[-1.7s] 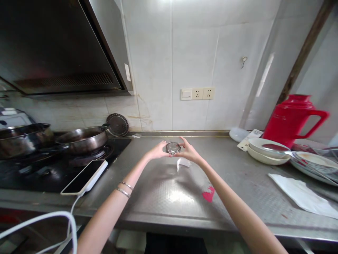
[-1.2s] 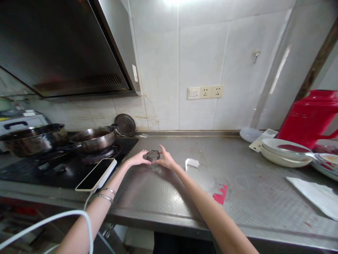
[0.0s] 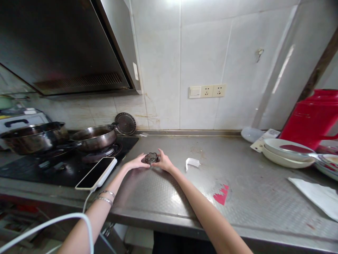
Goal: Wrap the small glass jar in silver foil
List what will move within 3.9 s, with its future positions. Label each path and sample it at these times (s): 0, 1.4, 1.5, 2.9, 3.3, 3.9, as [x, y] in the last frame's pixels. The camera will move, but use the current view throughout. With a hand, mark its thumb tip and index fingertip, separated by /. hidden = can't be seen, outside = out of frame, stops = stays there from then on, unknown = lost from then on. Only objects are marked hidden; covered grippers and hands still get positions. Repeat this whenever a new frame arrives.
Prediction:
silvery white foil strip: [192, 162] [178, 158] [170, 160] [152, 167] [150, 165] [153, 163]
left hand: [149, 168]/[148, 155] [172, 162]/[173, 165] [165, 165]/[166, 168] [144, 167]/[143, 158] [149, 171]/[141, 157] [154, 166]/[149, 155]
right hand: [151, 166]/[158, 148] [185, 160]/[186, 162] [177, 163]/[176, 164] [160, 165]/[160, 165] [160, 163]/[160, 164] [155, 168]/[154, 154]

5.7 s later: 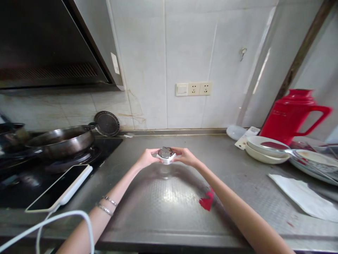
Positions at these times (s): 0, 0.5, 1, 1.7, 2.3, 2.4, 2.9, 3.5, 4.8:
small glass jar: [166, 154] [186, 158] [185, 160] [184, 162] [185, 162] [184, 162] [185, 162] [186, 165] [186, 165]
silvery white foil strip: [166, 161] [187, 165] [186, 167] [185, 168] [185, 169] [185, 169] [186, 171] [189, 156] [187, 155]
left hand: [163, 162]/[163, 150] [184, 168]/[184, 156] [183, 169]/[183, 158] [182, 170]/[181, 159] [183, 172]/[182, 158] [183, 171]/[182, 158] [184, 174]/[183, 159] [180, 157]/[178, 149] [183, 161]/[180, 149]
right hand: [171, 162]/[167, 149] [192, 167]/[188, 154] [191, 168]/[187, 156] [191, 170]/[186, 157] [191, 170]/[187, 157] [191, 170]/[187, 157] [192, 172]/[193, 163] [196, 158]/[199, 159] [191, 154]/[191, 155]

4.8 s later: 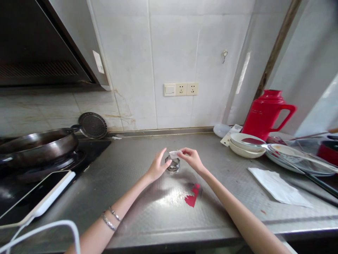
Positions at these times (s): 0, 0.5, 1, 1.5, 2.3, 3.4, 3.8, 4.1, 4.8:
silvery white foil strip: [174, 155] [172, 163] [170, 163] [173, 164] hidden [173, 163] [171, 163] [171, 163] hidden
left hand: [170, 160]/[167, 149] [177, 171]/[167, 149] [175, 171]/[172, 157] stops
right hand: [178, 153]/[178, 154] [181, 167]/[173, 168] [180, 168]/[173, 170] [179, 169]/[173, 167] unknown

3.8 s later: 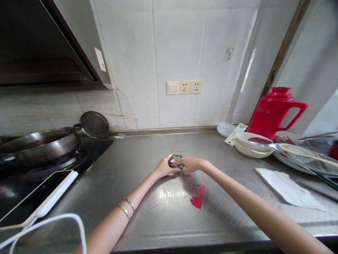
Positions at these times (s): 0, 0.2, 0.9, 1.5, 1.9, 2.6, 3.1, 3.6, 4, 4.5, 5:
small glass jar: [175, 162] [175, 162] [174, 162] [174, 162] [174, 162] [173, 161] [174, 161] [168, 154] [168, 153] [168, 152] [170, 151]
silvery white foil strip: [175, 163] [175, 163] hidden hidden hidden hidden hidden [169, 154] [169, 151] [169, 155] [175, 152]
left hand: [179, 171]/[176, 159] [179, 171]/[175, 157] [179, 170]/[177, 158] [179, 171]/[177, 160] [179, 170]/[177, 158] [180, 169]/[177, 160] [179, 168]/[176, 156] [166, 141]/[173, 149] [168, 144]/[170, 146] [165, 143]/[167, 144] [163, 143]/[171, 148]

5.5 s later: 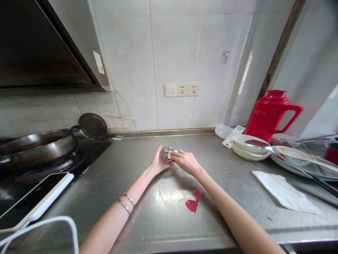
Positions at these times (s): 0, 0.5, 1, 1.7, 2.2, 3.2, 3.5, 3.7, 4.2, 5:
right hand: [175, 160]/[172, 160] [176, 164]/[170, 163] [168, 164]/[165, 161] [176, 163]/[172, 165] [171, 164]/[165, 160] [178, 162]/[172, 163] [170, 165]/[165, 162] [168, 164]/[166, 161] [173, 165]/[169, 165] [166, 163]/[164, 159]

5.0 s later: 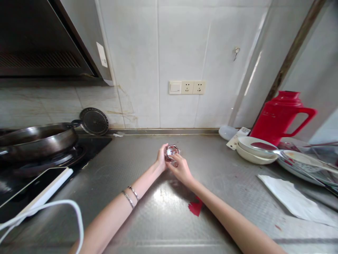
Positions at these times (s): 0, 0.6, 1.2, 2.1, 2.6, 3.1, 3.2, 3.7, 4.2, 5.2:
small glass jar: [168, 155] [168, 155] [170, 153] [169, 156] [170, 152] [174, 152] [174, 150] [172, 155] stops
right hand: [169, 162]/[166, 158] [178, 163]/[171, 163] [173, 165]/[167, 162] [178, 163]/[172, 163] [175, 165]/[167, 159] [172, 161]/[170, 160] [175, 162]/[171, 160] [180, 163]/[172, 163] [171, 162]/[170, 164] [168, 164]/[167, 167]

